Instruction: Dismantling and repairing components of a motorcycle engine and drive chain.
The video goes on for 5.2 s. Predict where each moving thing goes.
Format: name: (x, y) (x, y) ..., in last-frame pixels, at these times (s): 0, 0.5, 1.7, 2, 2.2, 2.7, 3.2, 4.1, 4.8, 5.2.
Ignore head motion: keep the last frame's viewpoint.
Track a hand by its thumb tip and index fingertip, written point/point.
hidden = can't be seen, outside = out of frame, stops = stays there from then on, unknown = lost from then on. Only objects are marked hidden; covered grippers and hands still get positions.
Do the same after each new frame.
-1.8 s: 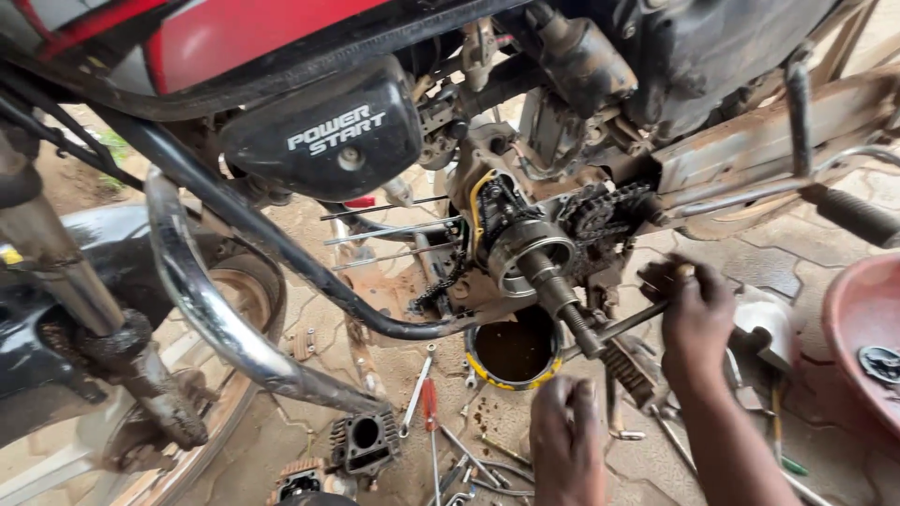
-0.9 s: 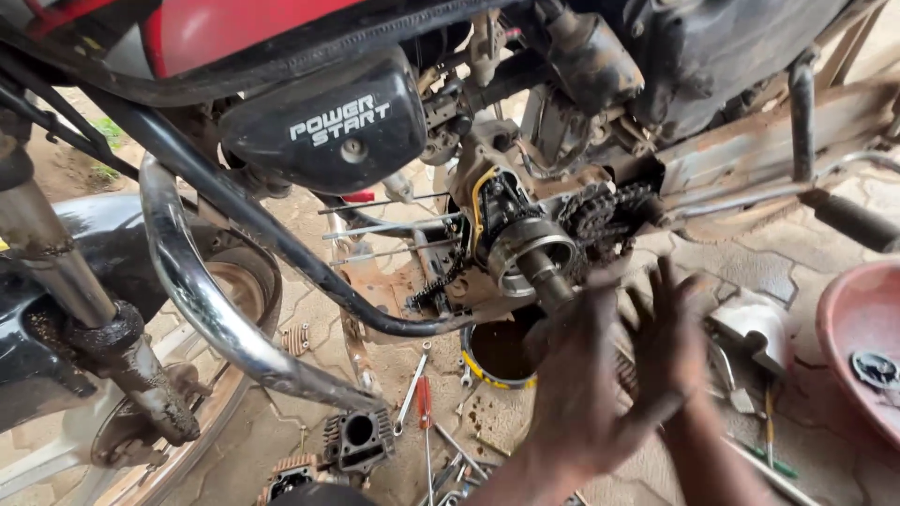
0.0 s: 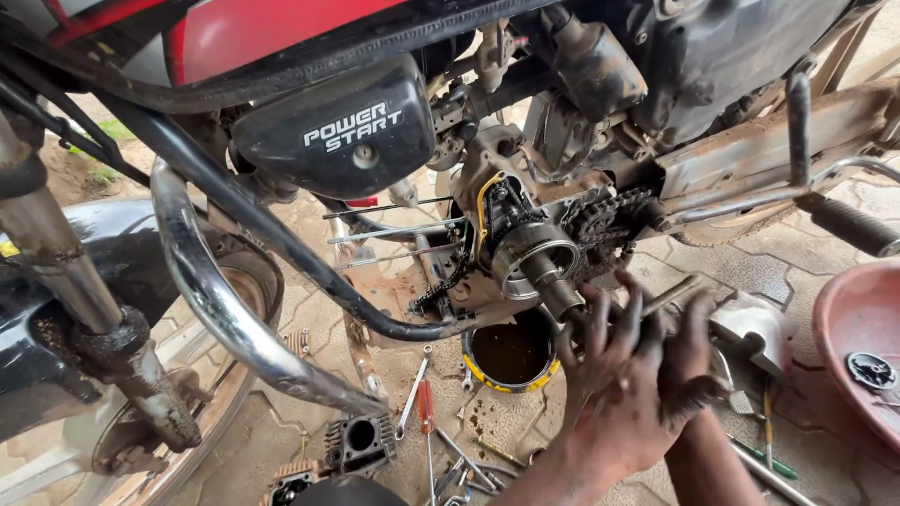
metal T-handle flywheel puller: (579, 323) (585, 339) (558, 311) (584, 333) (591, 332) (580, 334) (570, 322) (578, 330) (577, 338) (563, 317)
left hand: (702, 381)/(650, 318) (523, 371)/(520, 359) (625, 330)/(604, 305) (524, 364)/(503, 357) (557, 354)/(519, 302) (548, 354)/(546, 357) (573, 328)/(573, 309) (716, 418)/(644, 337) (626, 395)/(618, 397) (679, 386)/(616, 318)
right hand: (698, 302)/(623, 282) (629, 311)/(618, 317) (657, 285)/(619, 269) (618, 307)/(618, 294) (629, 299)/(616, 298) (654, 303)/(657, 300) (633, 311)/(608, 294) (713, 279)/(672, 259) (680, 285)/(664, 269) (727, 283)/(641, 279)

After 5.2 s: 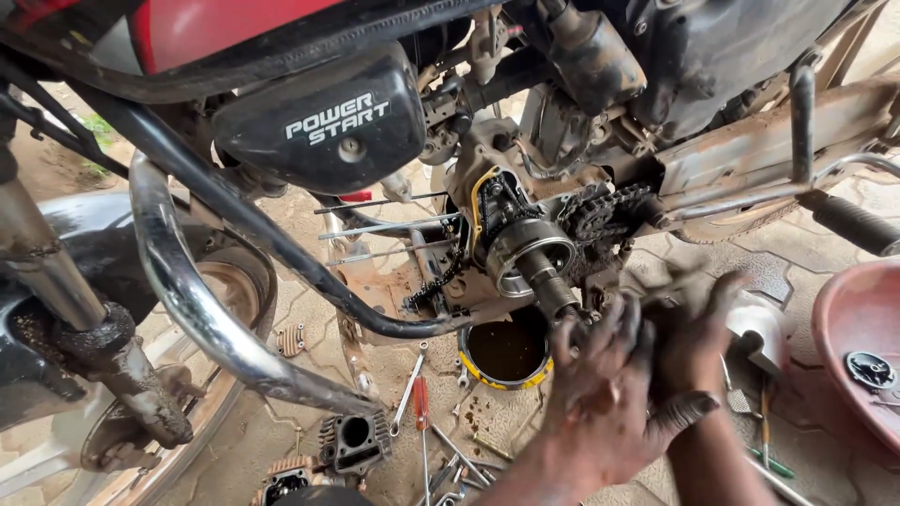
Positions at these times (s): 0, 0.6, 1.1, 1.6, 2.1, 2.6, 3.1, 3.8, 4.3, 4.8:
metal T-handle flywheel puller: (570, 315) (580, 321) (567, 321) (550, 298) (585, 319) (595, 331) (581, 329) (584, 320) (591, 323) (563, 318)
left hand: (688, 387)/(625, 316) (693, 405)/(647, 331) (684, 403)/(640, 304) (636, 388)/(561, 287) (603, 381)/(543, 295) (553, 370)/(538, 343) (564, 379)/(535, 351) (610, 371)/(560, 296) (566, 338)/(587, 362) (544, 331)/(557, 336)
right hand: (739, 283)/(650, 278) (764, 279)/(688, 255) (723, 286)/(677, 260) (651, 300)/(622, 288) (637, 317)/(628, 287) (619, 314)/(619, 293) (619, 312)/(623, 305) (627, 298)/(616, 291) (652, 293)/(632, 292) (558, 308)/(560, 270)

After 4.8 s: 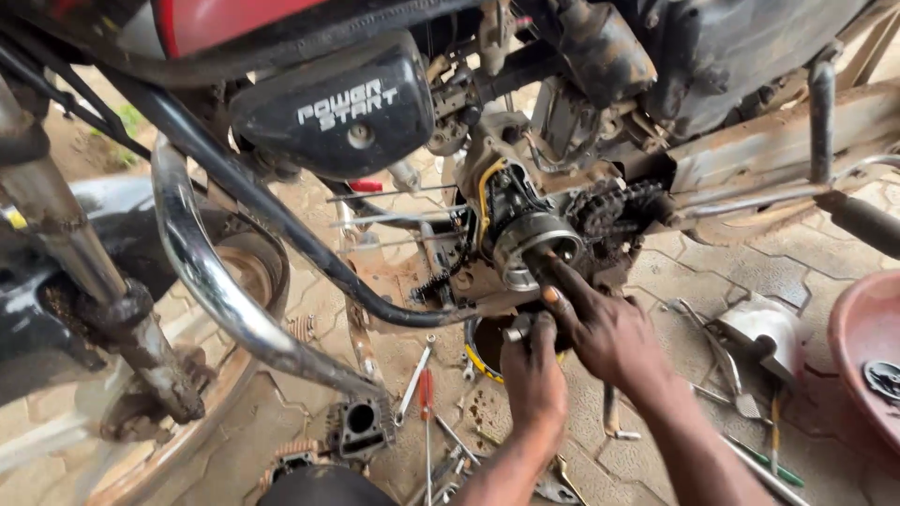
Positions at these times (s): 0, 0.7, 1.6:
metal T-handle flywheel puller: (560, 306) (571, 292) (568, 284)
left hand: (540, 319)/(554, 324) (574, 306)/(559, 297) (506, 238)/(526, 250)
right hand: (555, 296)/(558, 258) (573, 309)/(598, 262) (570, 297)/(586, 263)

